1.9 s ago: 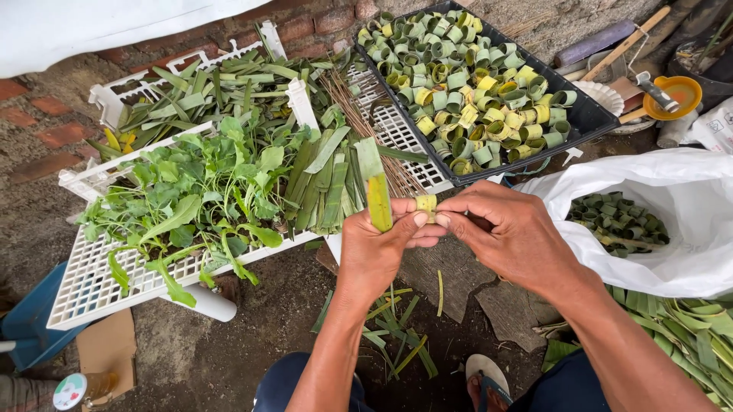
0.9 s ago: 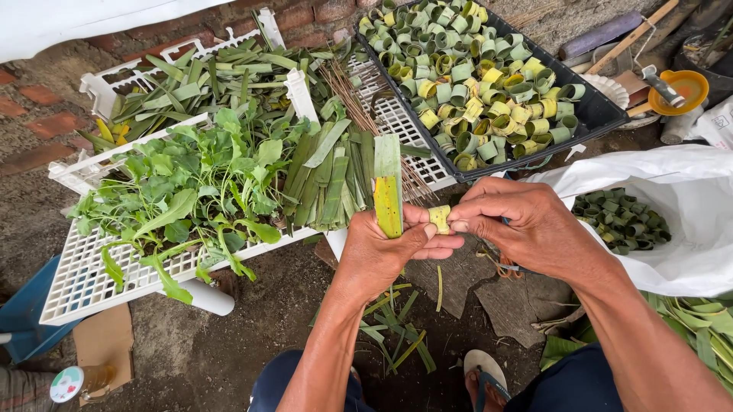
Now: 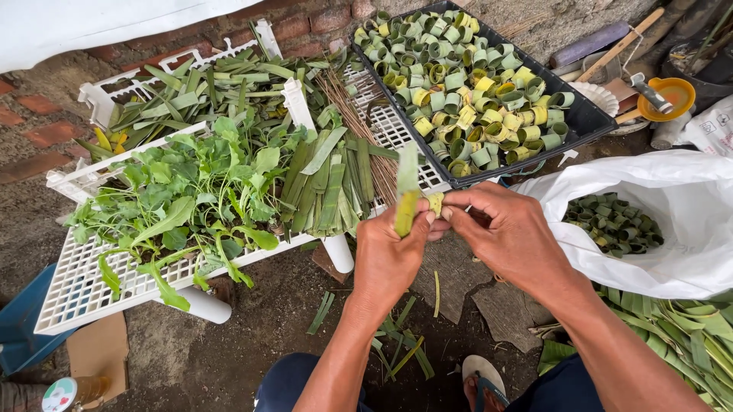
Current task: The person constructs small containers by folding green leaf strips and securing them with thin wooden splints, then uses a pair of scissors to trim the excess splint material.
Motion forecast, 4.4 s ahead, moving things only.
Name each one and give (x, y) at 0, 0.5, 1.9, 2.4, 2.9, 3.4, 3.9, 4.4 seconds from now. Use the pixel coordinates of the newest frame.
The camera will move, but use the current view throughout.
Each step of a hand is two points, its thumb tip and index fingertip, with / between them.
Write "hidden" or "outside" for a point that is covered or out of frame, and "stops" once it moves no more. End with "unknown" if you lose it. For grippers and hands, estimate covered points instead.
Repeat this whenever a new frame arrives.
pale green leaf strip: (408, 174) (373, 167) (438, 206) (466, 211) (433, 226) (437, 227) stops
yellow-green leaf strip: (405, 214) (384, 211) (404, 214) (417, 226) (377, 202) (385, 212) (395, 211) (394, 214)
left hand: (432, 219)/(438, 214) (433, 221)/(439, 211) (418, 211)/(435, 218) (443, 240)/(449, 244) (410, 209)/(400, 184) (429, 215)/(430, 209) (438, 223)/(428, 221) (431, 225)/(433, 227)
right hand: (455, 216)/(441, 210) (452, 215)/(448, 215) (474, 189)/(458, 165) (483, 174)/(477, 156) (451, 222)/(438, 202) (449, 227)/(443, 215) (449, 217)/(445, 210) (451, 216)/(445, 213)

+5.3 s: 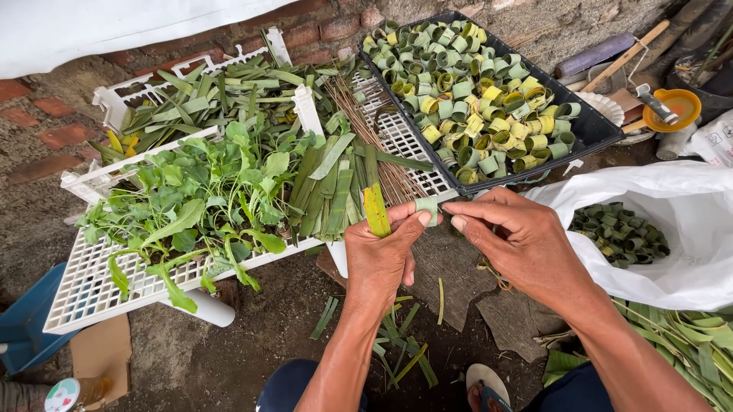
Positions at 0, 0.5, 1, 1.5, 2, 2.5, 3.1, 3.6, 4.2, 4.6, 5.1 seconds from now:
pale green leaf strip: (427, 209) (433, 207) (433, 208) (439, 225) (441, 234) (436, 213) (434, 208) (428, 200) (546, 115) hidden hidden
yellow-green leaf strip: (377, 213) (401, 226) (398, 223) (390, 230) (401, 249) (418, 236) (400, 221) (394, 226) (410, 251) (423, 251) (456, 228)
thin wooden splint: (550, 269) (561, 279) (558, 249) (556, 218) (572, 235) (586, 252) hidden hidden hidden hidden hidden
left hand: (426, 219)/(419, 203) (428, 222)/(428, 205) (431, 222)/(433, 206) (441, 234)/(439, 231) (444, 239)/(444, 239) (436, 230)/(441, 227) (436, 219)/(439, 215) (428, 211)/(429, 206) (405, 198)/(432, 196) (381, 193)/(445, 196) (442, 224)/(458, 240)
right hand: (463, 221)/(448, 201) (455, 230)/(442, 210) (455, 224)/(443, 216) (464, 225)/(444, 225) (461, 235)/(447, 242) (451, 225)/(443, 226) (454, 218)/(447, 217) (449, 216)/(442, 204) (555, 139)/(568, 109) (468, 200)/(462, 169) (487, 201)/(487, 174)

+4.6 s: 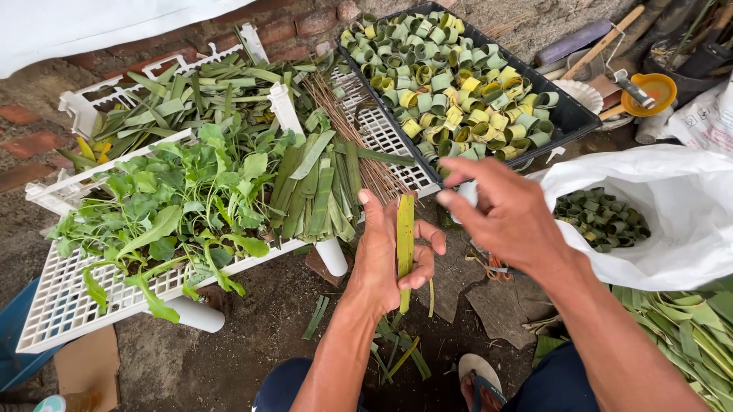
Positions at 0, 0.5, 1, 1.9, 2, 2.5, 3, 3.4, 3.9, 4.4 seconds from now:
yellow-green leaf strip: (404, 248) (436, 224) (458, 227) (428, 226) (426, 229) (423, 226) (408, 217) (409, 209) (415, 203) (412, 211)
thin wooden splint: hidden hidden hidden hidden hidden hidden hidden (530, 278) (549, 282) (542, 231)
left hand: (359, 192)/(426, 191) (423, 220)/(440, 235) (448, 254)/(451, 254) (405, 219)/(425, 209) (406, 214)/(426, 214) (427, 229)/(423, 229) (406, 216)/(411, 212) (407, 215)/(409, 201) (404, 224)/(414, 203) (409, 226)/(419, 209)
right hand: (447, 194)/(439, 164) (467, 195)/(465, 167) (471, 185)/(460, 177) (430, 225)/(430, 217) (430, 226)/(428, 216) (437, 224)/(435, 226) (456, 209)/(431, 187) (435, 227)/(425, 207) (436, 227)/(418, 211) (439, 221)/(427, 218)

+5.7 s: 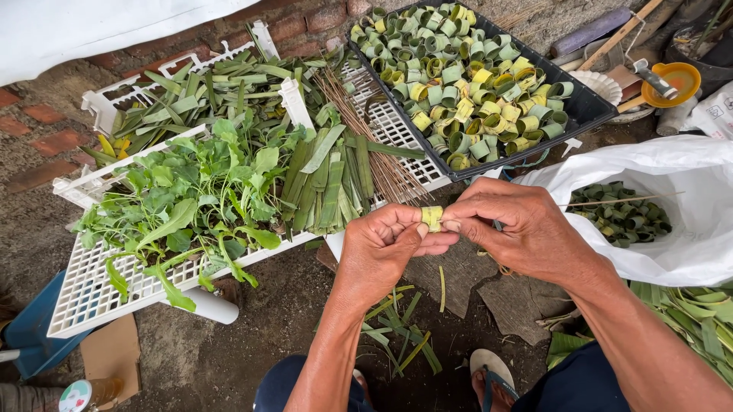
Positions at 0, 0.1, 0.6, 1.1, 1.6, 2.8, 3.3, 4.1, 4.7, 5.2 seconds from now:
yellow-green leaf strip: (432, 219) (432, 215) (432, 218) (429, 214) (430, 218) (434, 198) (446, 184) hidden hidden hidden
thin wooden splint: (555, 206) (555, 203) (562, 206) (560, 198) (551, 196) hidden (522, 279) (480, 229) (463, 242) (467, 248)
left hand: (425, 227)/(440, 217) (426, 227)/(441, 215) (426, 229)/(442, 216) (424, 224)/(437, 213) (425, 228)/(438, 220) (426, 212)/(438, 204) (432, 202)/(435, 176) (469, 263)/(476, 253) (451, 264)/(462, 259) (455, 269)/(467, 263)
right hand: (452, 215)/(438, 222) (454, 214)/(440, 221) (455, 217)/(441, 223) (454, 216)/(436, 213) (448, 219)/(437, 219) (465, 209)/(449, 213) (464, 185)/(457, 184) (519, 120)/(508, 107) (516, 125)/(507, 116) (512, 126)/(503, 117)

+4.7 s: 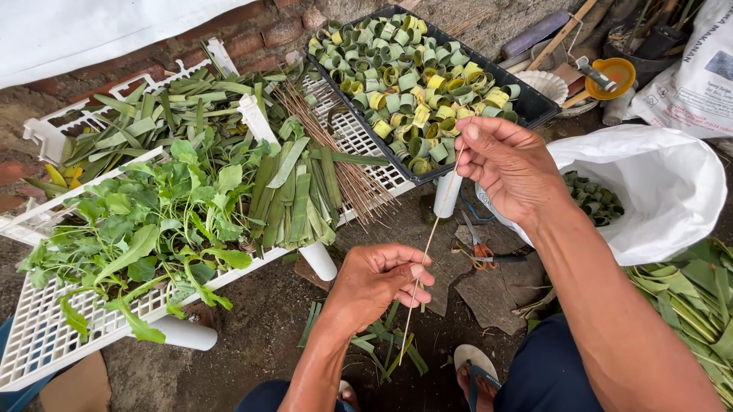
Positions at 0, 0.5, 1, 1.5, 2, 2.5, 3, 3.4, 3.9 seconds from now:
thin wooden splint: (428, 246) (433, 252) (427, 237) (423, 225) (423, 244) (427, 249) (435, 249) (422, 243) (487, 239)
bunch of green leaf strips: hidden hidden (307, 198) (307, 198) (307, 198) (307, 198) (306, 196) (319, 169) (334, 195)
left hand: (419, 269)/(430, 263) (423, 273)/(434, 266) (282, 216)/(290, 214) (270, 214)/(281, 216) (270, 220)/(282, 225) (272, 223)/(282, 232) (278, 220)/(287, 230) (298, 199)/(288, 200) (331, 195)/(338, 175)
right hand: (467, 130)/(458, 122) (463, 132)/(455, 123) (433, 146)/(419, 139) (345, 201)/(345, 210) (330, 216)/(345, 231) (331, 226)/(342, 232) (333, 227)/(346, 233) (336, 219)/(342, 226) (393, 223)/(394, 211)

